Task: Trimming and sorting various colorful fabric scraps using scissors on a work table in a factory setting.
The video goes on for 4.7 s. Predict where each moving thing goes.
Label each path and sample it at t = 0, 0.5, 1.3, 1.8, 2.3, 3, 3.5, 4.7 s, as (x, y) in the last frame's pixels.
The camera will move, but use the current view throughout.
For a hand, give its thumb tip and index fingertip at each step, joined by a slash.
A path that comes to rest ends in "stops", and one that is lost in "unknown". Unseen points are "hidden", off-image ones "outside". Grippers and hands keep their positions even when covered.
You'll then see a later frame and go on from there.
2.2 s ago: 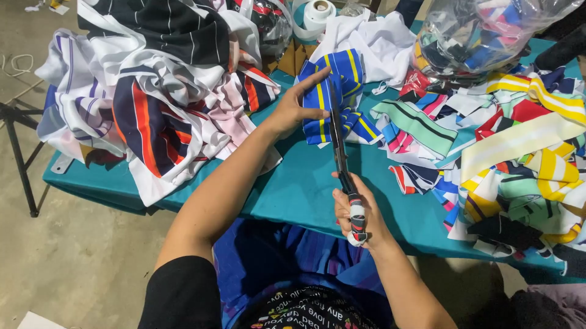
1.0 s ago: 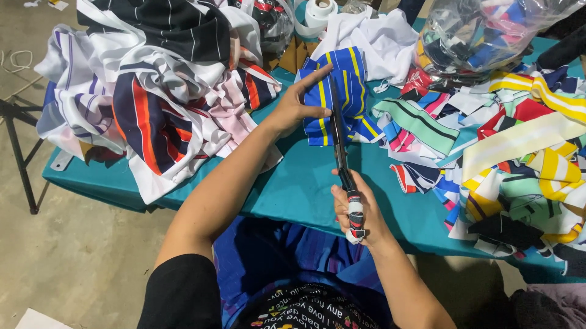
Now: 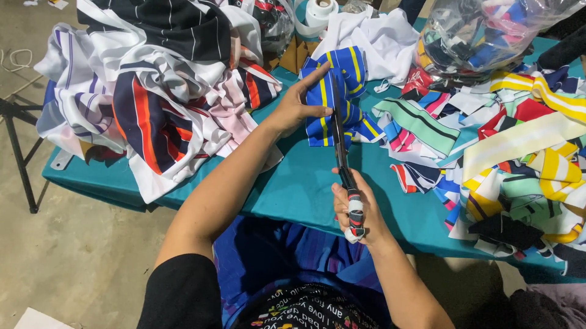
left hand: (329, 116)/(327, 62) (330, 118)/(327, 62) (331, 116)/(328, 61) (329, 106)/(328, 63) (330, 113)/(328, 63) (327, 105)/(330, 66) (331, 117)/(331, 64) (320, 91)/(326, 63)

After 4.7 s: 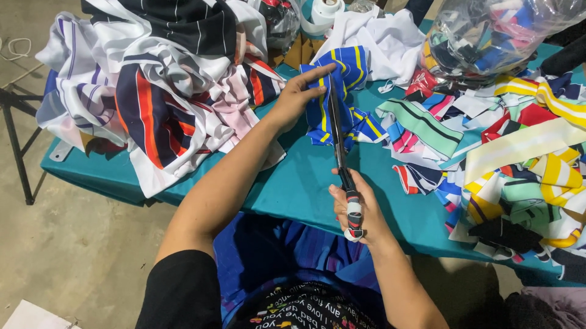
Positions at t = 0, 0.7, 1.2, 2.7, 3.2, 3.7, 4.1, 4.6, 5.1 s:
left hand: (325, 89)/(332, 61) (332, 108)/(333, 63) (328, 99)/(331, 65) (331, 108)/(333, 62) (326, 95)/(332, 65) (331, 108)/(335, 62) (332, 105)/(336, 65) (325, 99)/(331, 62) (329, 111)/(334, 61)

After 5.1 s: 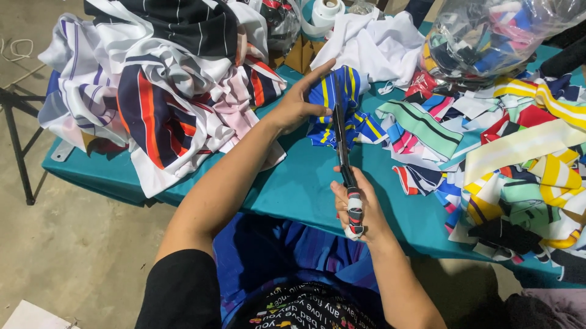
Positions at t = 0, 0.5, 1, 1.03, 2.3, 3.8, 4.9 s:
left hand: (329, 112)/(334, 63) (329, 114)/(335, 65) (326, 90)/(332, 64) (324, 86)/(331, 64) (332, 110)/(330, 59) (329, 101)/(332, 61) (332, 108)/(333, 61)

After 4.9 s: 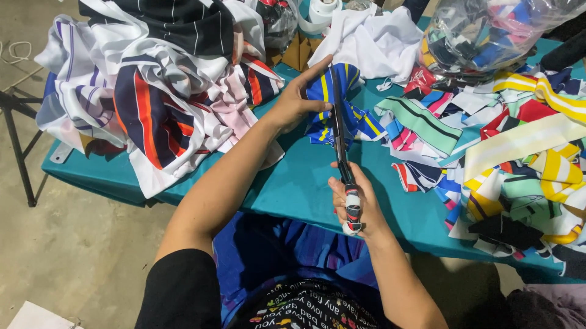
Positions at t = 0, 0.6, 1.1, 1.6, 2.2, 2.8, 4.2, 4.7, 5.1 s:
left hand: (330, 106)/(330, 59) (328, 107)/(330, 62) (320, 87)/(327, 64) (326, 104)/(329, 58) (327, 106)/(329, 59) (320, 92)/(327, 64) (324, 100)/(328, 58) (328, 105)/(330, 59) (325, 97)/(326, 56)

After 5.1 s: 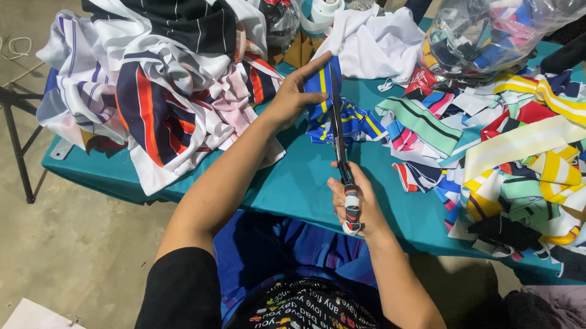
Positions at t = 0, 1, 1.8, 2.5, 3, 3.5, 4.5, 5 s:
large black scissors with cloth-wrapped handles: (341, 151) (342, 147) (341, 148) (339, 137) (337, 135) (342, 136) (389, 124) (391, 122)
blue fabric with yellow stripes: (330, 101) (332, 105) (331, 108) (335, 110) (334, 111) (336, 120) (346, 123) (336, 123)
left hand: (327, 97)/(328, 55) (331, 111)/(335, 60) (322, 73)/(328, 72) (324, 77)/(332, 78) (324, 77)/(332, 79) (335, 93)/(340, 91) (334, 98)/(341, 83) (336, 97)/(341, 89)
right hand: (331, 182)/(329, 167) (328, 176)/(328, 161) (331, 176)/(330, 163) (327, 168)/(327, 156) (325, 166)/(327, 155) (331, 164)/(329, 152) (390, 128)/(397, 90) (325, 121)/(334, 101)

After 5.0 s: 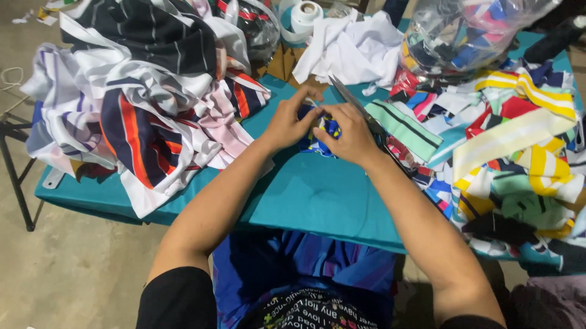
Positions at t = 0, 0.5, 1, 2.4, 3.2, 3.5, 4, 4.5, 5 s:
blue fabric with yellow stripes: (323, 131) (320, 131) (321, 132) (321, 135) (332, 129) (326, 134) (320, 126) (336, 117) (329, 128)
left hand: (320, 105)/(324, 97) (319, 105)/(324, 98) (320, 105)/(326, 98) (321, 108)/(325, 97) (328, 107)/(341, 98) (322, 102)/(329, 90) (298, 88)/(300, 78) (308, 97)/(310, 76) (316, 100)/(322, 96)
right hand: (312, 129)/(320, 108) (313, 128)/(321, 114) (316, 129)/(325, 122) (317, 129)/(323, 120) (321, 122)/(325, 106) (321, 135)/(321, 114) (317, 133)/(335, 144) (351, 120)/(346, 88) (330, 136)/(328, 99)

